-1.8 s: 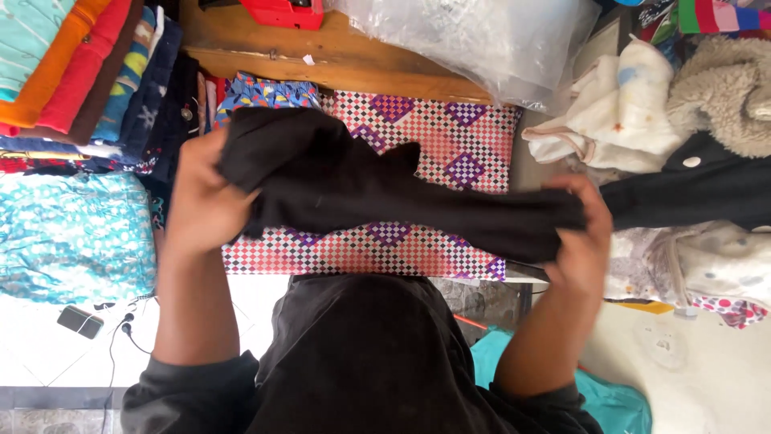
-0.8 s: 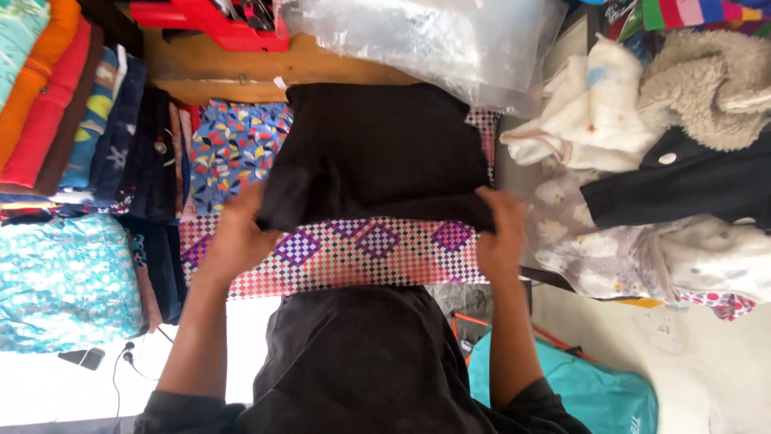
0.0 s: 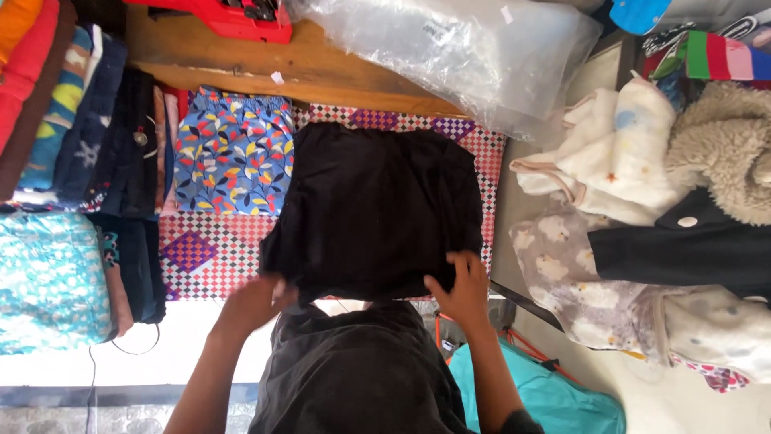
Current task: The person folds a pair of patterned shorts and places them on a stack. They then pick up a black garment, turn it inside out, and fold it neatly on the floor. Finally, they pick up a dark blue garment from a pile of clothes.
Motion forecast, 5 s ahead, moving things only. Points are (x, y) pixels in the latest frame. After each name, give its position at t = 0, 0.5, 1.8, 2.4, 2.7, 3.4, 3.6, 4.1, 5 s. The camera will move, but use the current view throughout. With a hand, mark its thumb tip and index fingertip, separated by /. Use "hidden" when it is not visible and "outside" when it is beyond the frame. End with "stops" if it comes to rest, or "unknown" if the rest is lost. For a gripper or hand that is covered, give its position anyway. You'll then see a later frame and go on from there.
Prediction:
black long-sleeved shirt: (376, 215) (380, 228) (376, 222) (383, 236) (395, 235) (380, 226) (379, 232) (379, 255) (372, 228)
left hand: (293, 295)/(279, 291) (321, 278)/(315, 265) (315, 152)/(310, 147) (339, 208)/(329, 217) (342, 214)/(349, 203) (308, 186)/(301, 174) (301, 195)/(295, 182) (253, 225)/(261, 217) (268, 124)/(276, 109)
right hand: (428, 281)/(447, 259) (406, 252)/(413, 232) (457, 185)/(479, 163) (364, 176)/(361, 184) (347, 210)/(354, 219) (447, 205)/(458, 202) (457, 182)/(486, 177) (490, 230)/(495, 231) (489, 174)/(493, 184)

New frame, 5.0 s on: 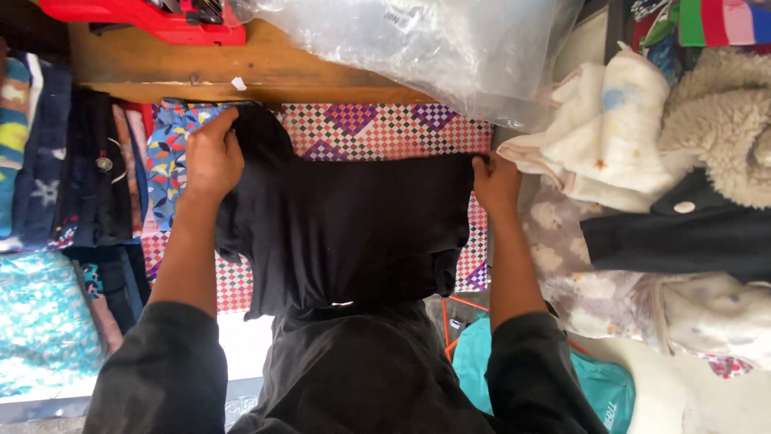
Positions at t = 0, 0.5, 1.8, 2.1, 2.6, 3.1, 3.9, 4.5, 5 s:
black long-sleeved shirt: (355, 227) (345, 221) (331, 227) (346, 224) (355, 223) (353, 228) (354, 235) (348, 232) (343, 204)
left hand: (232, 129)/(238, 112) (224, 155)/(210, 142) (229, 188)/(211, 170) (294, 199)/(272, 166) (286, 262)/(255, 239) (223, 283)/(219, 285) (237, 267)/(222, 267) (222, 169)/(229, 167) (222, 120)/(221, 119)
right hand: (475, 158)/(481, 168) (421, 183)/(442, 160) (327, 202)/(332, 183) (401, 202)/(414, 172) (421, 260)/(438, 245) (481, 272)/(480, 269) (463, 258)/(474, 256) (446, 164)/(448, 157) (456, 126)/(448, 127)

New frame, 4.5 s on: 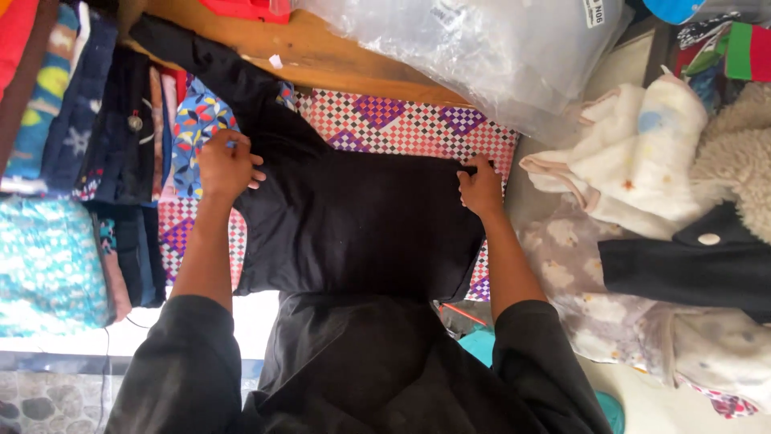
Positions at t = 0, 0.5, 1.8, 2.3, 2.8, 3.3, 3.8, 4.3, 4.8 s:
black long-sleeved shirt: (359, 223) (358, 195) (339, 212) (334, 210) (334, 221) (338, 219) (346, 220) (353, 225) (353, 226)
left hand: (244, 145)/(251, 144) (250, 97)/(249, 95) (212, 112)/(203, 106) (203, 73)/(203, 70) (277, 208)/(282, 197) (274, 185)/(269, 157) (291, 216)/(298, 207) (300, 232)/(297, 199) (283, 205)/(290, 203)
right hand: (464, 168)/(467, 162) (479, 132)/(471, 132) (367, 164)/(371, 153) (239, 112)/(233, 86) (262, 213)/(285, 158) (265, 326)/(262, 309) (301, 276)/(328, 290) (436, 232)/(435, 236) (445, 284)/(451, 289)

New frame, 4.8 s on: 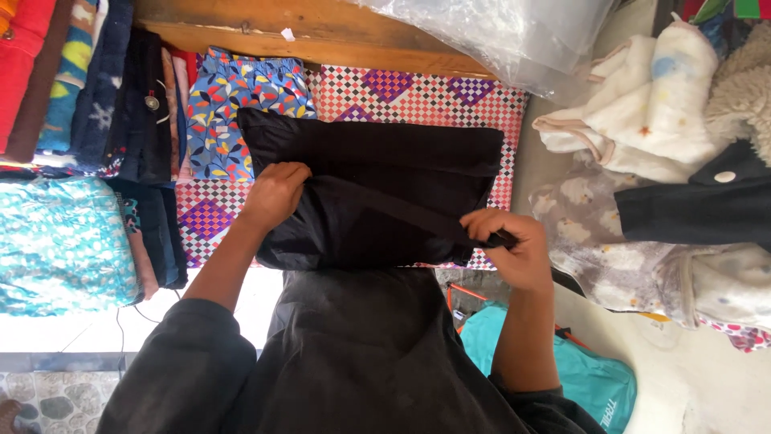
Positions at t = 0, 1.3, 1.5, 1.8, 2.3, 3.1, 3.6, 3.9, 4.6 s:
black long-sleeved shirt: (376, 193) (373, 181) (372, 183) (374, 184) (373, 184) (374, 188) (377, 177) (380, 171) (367, 171)
left hand: (301, 179)/(308, 177) (289, 103)/(278, 107) (283, 103)/(263, 105) (323, 140)/(321, 107) (315, 226)/(305, 204) (284, 262)/(279, 261) (270, 212)/(267, 206) (275, 174)/(275, 170) (287, 237)/(265, 230)
right hand: (473, 239)/(479, 244) (479, 127)/(485, 111) (482, 128)/(488, 115) (441, 160)/(452, 133) (425, 241)/(434, 206) (485, 249)/(482, 249) (512, 213)/(507, 215) (500, 186)/(498, 182) (360, 223)/(366, 223)

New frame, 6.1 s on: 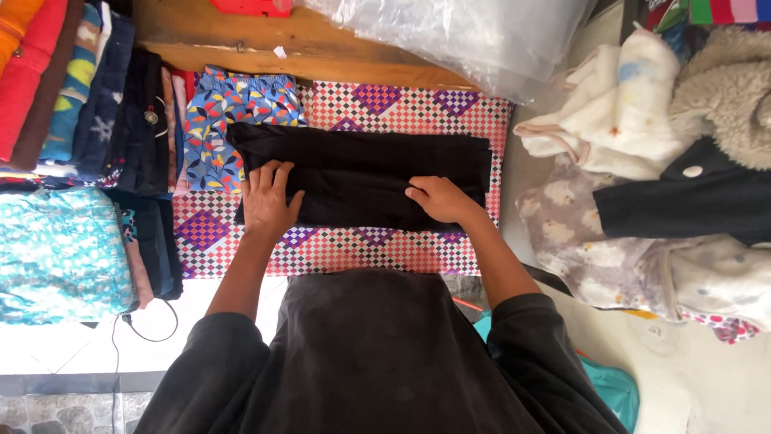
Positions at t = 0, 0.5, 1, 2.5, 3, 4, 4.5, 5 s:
black long-sleeved shirt: (361, 178) (368, 177) (376, 174) (360, 180) (401, 162) (412, 178) (418, 165) (413, 178)
left hand: (301, 196)/(290, 167) (301, 195)/(287, 168) (420, 199)/(417, 175) (374, 201)/(358, 179) (343, 126)/(386, 140) (369, 136)/(365, 134) (367, 134)/(359, 117) (363, 191)/(354, 186)
right hand: (413, 189)/(415, 202) (447, 199)/(453, 180) (456, 190)/(485, 177) (394, 192)/(430, 177) (401, 221)/(374, 189) (461, 145)/(460, 152) (447, 146)/(459, 144) (446, 193)/(454, 199)

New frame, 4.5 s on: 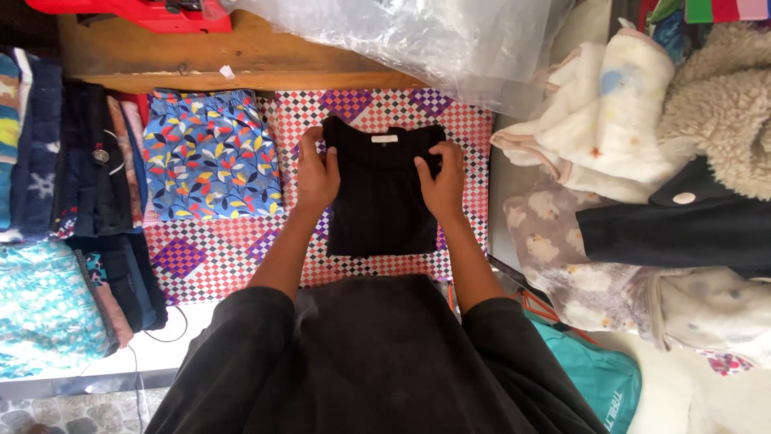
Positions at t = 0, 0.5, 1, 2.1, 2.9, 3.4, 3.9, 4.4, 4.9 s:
black long-sleeved shirt: (382, 190) (382, 197) (364, 211) (129, 147) (151, 214) (151, 214) hidden hidden hidden
left hand: (333, 149)/(321, 131) (337, 205)/(328, 200) (350, 209)/(329, 189) (191, 171)/(176, 143) (390, 256)/(406, 229) outside outside outside outside
right hand: (421, 156)/(433, 154) (425, 202)/(435, 207) (380, 220)/(399, 189) (209, 169)/(188, 138) (408, 242)/(415, 229) outside outside outside outside

